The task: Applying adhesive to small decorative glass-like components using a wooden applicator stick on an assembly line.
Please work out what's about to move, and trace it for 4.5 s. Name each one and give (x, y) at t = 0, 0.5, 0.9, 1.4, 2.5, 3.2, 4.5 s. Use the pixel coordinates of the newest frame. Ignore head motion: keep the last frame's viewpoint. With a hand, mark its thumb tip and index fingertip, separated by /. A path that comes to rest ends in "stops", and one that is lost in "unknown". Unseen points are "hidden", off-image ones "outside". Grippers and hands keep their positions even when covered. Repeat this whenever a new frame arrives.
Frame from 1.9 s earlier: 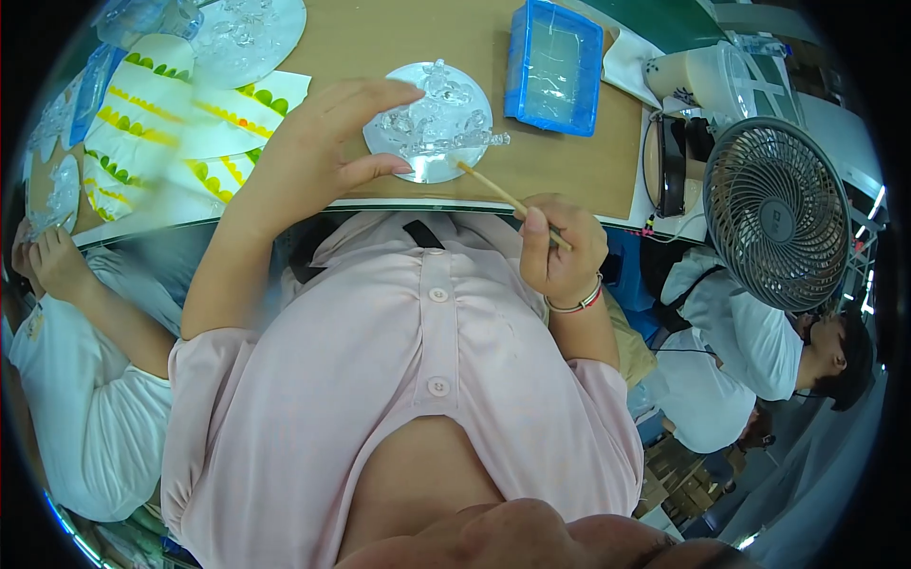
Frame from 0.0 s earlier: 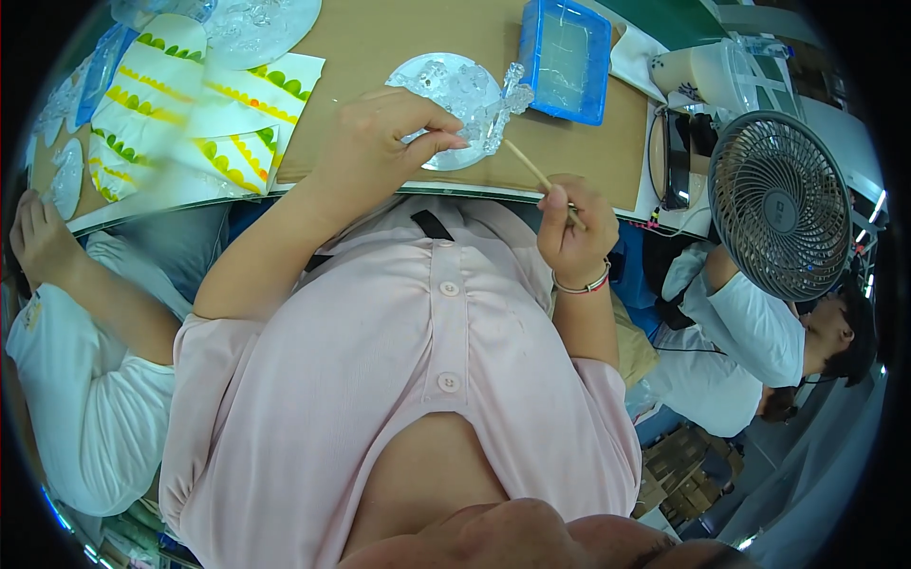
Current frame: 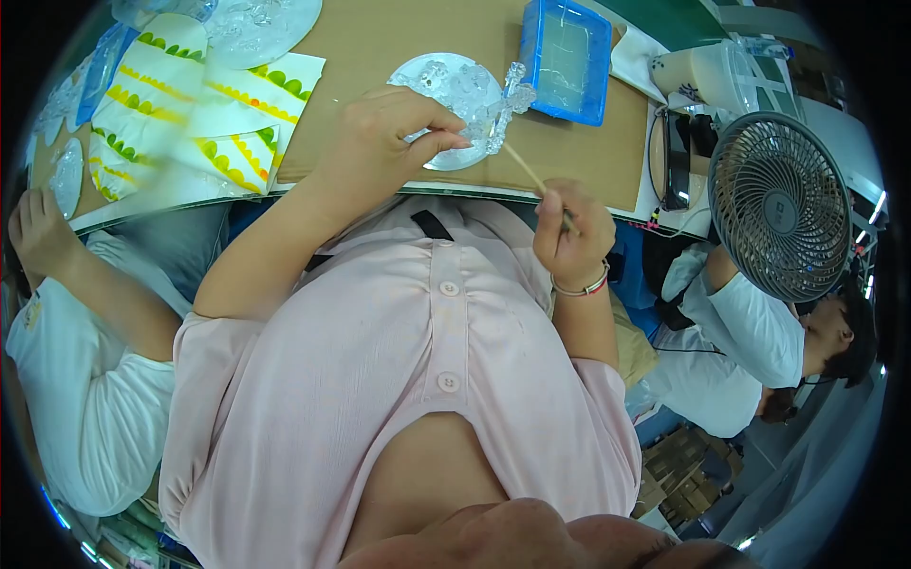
wooden applicator stick: (535, 178) (489, 192) (528, 174) (602, 198) (610, 124) (636, 134) (557, 179)
clear cross ornament on round base: (448, 111) (455, 106) (455, 102) outside (688, 9) stops
clear cross ornament on round base: (260, 21) (260, 21) (260, 21) (260, 21) (260, 21) (382, 31) (424, 93)
left hand: (458, 141)/(452, 130) (474, 137)/(464, 125) (468, 134)/(462, 121) outside outside outside (393, 51)/(395, 30)
right hand: (547, 198)/(550, 200) (503, 212)/(511, 212) (545, 181)/(552, 184) (654, 248)/(640, 238) (629, 127)/(636, 132) (656, 146)/(660, 146) (597, 184)/(599, 188)

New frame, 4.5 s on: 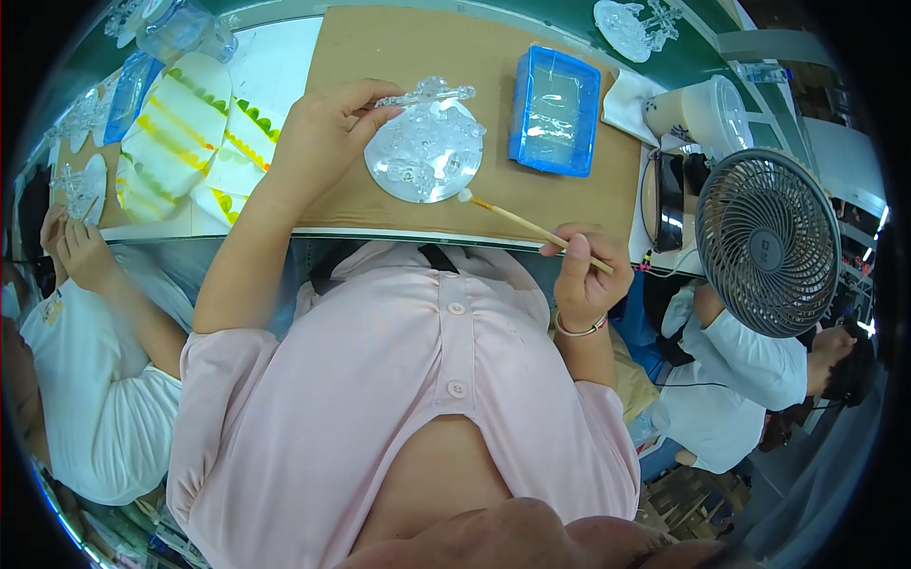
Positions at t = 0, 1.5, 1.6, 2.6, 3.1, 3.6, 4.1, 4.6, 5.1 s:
wooden applicator stick: (538, 232) (487, 177) (480, 187) (433, 140) (484, 164) (504, 158) (520, 157) (532, 158) (544, 195)
left hand: (393, 111)/(395, 90) (407, 114)/(406, 101) (406, 114)/(405, 100) (410, 118)/(414, 100) (408, 117)/(412, 99) (412, 117)/(411, 99) outside outside (330, 33)/(320, 14)
right hand: (575, 236)/(578, 239) (508, 182)/(517, 178) (507, 189)/(516, 186) (422, 148)/(440, 147) (496, 167)/(503, 168) (525, 155)/(533, 158) (534, 155)/(544, 158) (547, 169)/(556, 169) (553, 196)/(561, 193)

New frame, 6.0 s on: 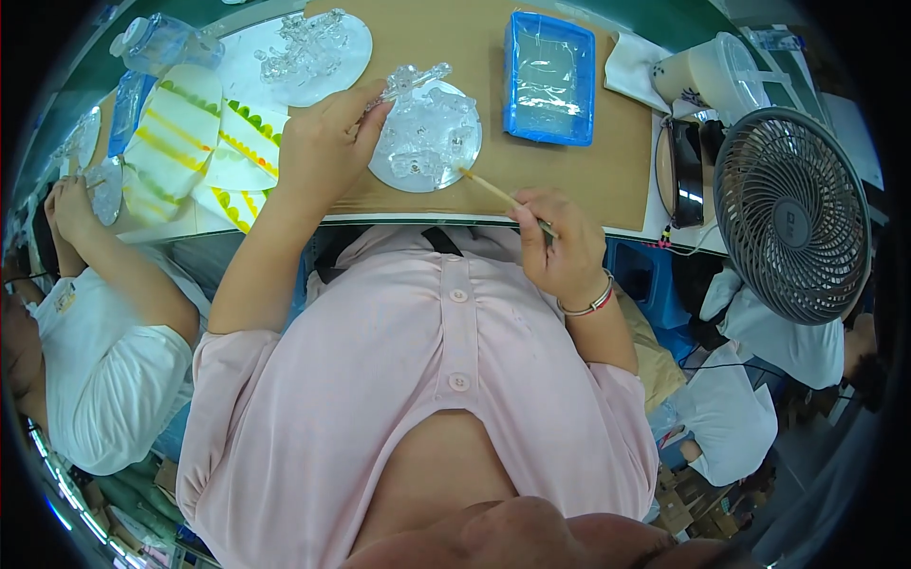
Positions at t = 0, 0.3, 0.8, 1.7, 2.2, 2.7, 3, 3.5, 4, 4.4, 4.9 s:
wooden applicator stick: (505, 199) (503, 200) (596, 147) (535, 184) (536, 186) (535, 177) (509, 214) (512, 206) (510, 211) (486, 218) (499, 204)
left hand: (386, 106)/(382, 89) (387, 110)/(384, 92) (367, 126)/(423, 52) (384, 187)/(405, 96) (391, 181)/(401, 95) (406, 173)/(401, 93) (427, 171)/(400, 96) (441, 179)/(409, 103) (429, 171)/(406, 91) (395, 138)/(397, 108) (394, 160)/(393, 142)
right hand: (526, 199)/(533, 201) (527, 199)/(534, 201) (623, 149)/(627, 154) (554, 184)/(560, 186) (551, 187)/(557, 189) (549, 185)/(556, 187) (520, 219)/(526, 220) (526, 215)/(532, 216) (528, 213)/(534, 217) (499, 226)/(506, 227) (512, 211)/(518, 212)

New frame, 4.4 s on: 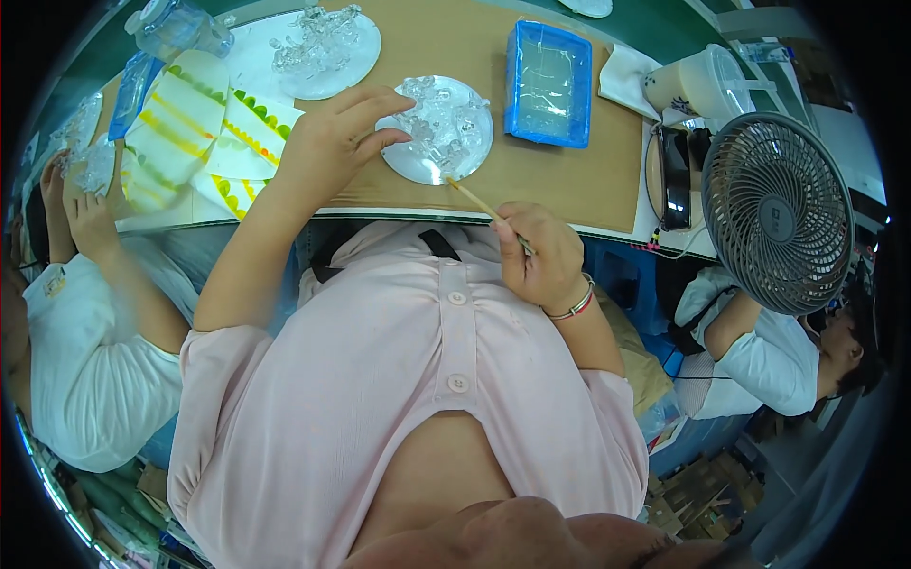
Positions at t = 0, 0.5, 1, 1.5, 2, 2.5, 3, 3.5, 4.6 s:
wooden applicator stick: (488, 212) (500, 199) (613, 178) (595, 169) (493, 197) (521, 176) (489, 205) (500, 208) (524, 198)
clear cross ornament on round base: (436, 129) (408, 135) (405, 123) (403, 117) (404, 128) (405, 132) (412, 136) (412, 137) (413, 123)
left hand: (403, 133)/(407, 104) (401, 154)/(402, 136) (411, 161)/(412, 145) (382, 137)/(389, 107) (400, 148)/(394, 127) (410, 150)/(401, 137) (427, 155)/(417, 142) (428, 156)/(417, 143) (422, 160)/(429, 145)
right hand: (501, 220)/(508, 220) (513, 206)/(519, 207) (641, 193)/(640, 192) (621, 181)/(625, 180) (520, 198)/(524, 201) (536, 184)/(540, 187) (504, 215)/(509, 218) (517, 213)/(523, 216) (545, 200)/(551, 202)

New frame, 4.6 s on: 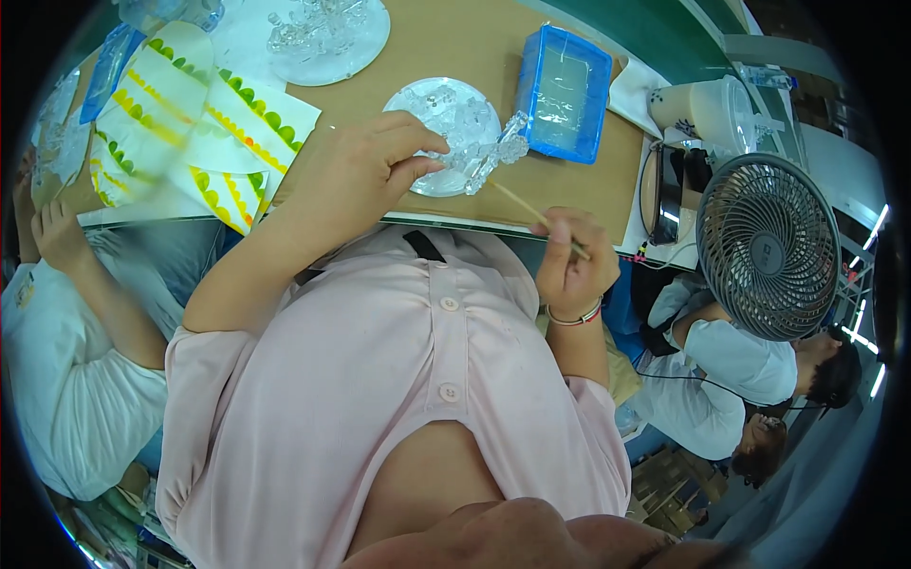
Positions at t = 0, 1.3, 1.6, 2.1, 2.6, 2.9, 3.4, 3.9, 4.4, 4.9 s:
wooden applicator stick: (534, 215) (652, 234) (636, 231) (599, 221) (545, 231) (526, 223) (474, 202) (470, 189) (496, 212) (308, 201)
clear cross ornament on round base: (446, 137) outside outside (644, 16) stops
clear cross ornament on round base: (330, 37) (330, 37) (330, 37) (353, 57) (420, 118) (428, 130) (431, 131) (432, 132) (422, 126) (422, 126)
white bag with yellow and green stripes: (248, 144) (248, 144) (248, 144) (248, 144) (248, 144) (248, 144) (248, 144) (248, 144) (248, 144) (204, 161)
left hand: (430, 165)/(439, 150) outside outside (371, 32)/(383, 5) (481, 85)/(482, 62) (449, 81)/(444, 57) (421, 85)/(426, 64) (418, 86)/(429, 64) (332, 264)/(330, 248) (230, 190)/(245, 174)
right hand: (555, 220)/(560, 222) (688, 306)/(682, 288) (663, 295)/(667, 277) (642, 274)/(646, 256) (589, 249)/(592, 246) (550, 234)/(558, 235) (477, 220)/(493, 219) (473, 220)/(485, 212) (558, 282)/(556, 237) (308, 206)/(297, 199)

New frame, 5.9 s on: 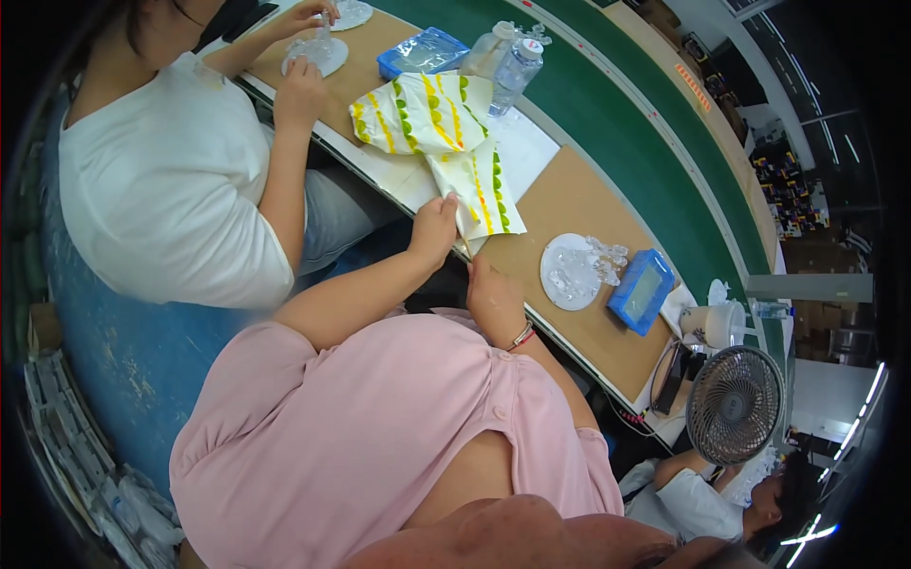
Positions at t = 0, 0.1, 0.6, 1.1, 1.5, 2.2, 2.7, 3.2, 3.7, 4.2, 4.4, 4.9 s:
wooden applicator stick: (465, 249) (467, 250) (465, 258) (466, 259) (473, 270) (691, 142) (649, 111) (636, 145) (644, 151) (633, 118) (632, 109) (629, 111)
clear cross ornament on round base: (530, 41) (530, 41) (530, 41) (530, 41) (530, 41) (530, 41) (614, 136) (604, 181) (595, 189) stops
white bag with yellow and green stripes: (478, 189) (481, 188) (476, 192) (479, 194) (481, 202) (486, 216) (487, 202) stops
left hand: (453, 197)/(463, 207) (452, 196)/(460, 207) (445, 192)/(454, 205) (448, 193)/(457, 208) (453, 200)/(462, 217) (445, 231)/(450, 227) (488, 159)/(490, 159) (504, 33)/(504, 27) stops
right hand: (468, 267)/(476, 269) (465, 266)/(472, 269) (464, 270)/(468, 273) (464, 281)/(465, 288) (474, 290)/(483, 291) (672, 173)/(670, 173) (649, 134)/(655, 138) (652, 169)/(654, 170) (657, 170)/(665, 168) (651, 140)/(659, 137) (647, 133)/(658, 126) (646, 135)/(658, 128)

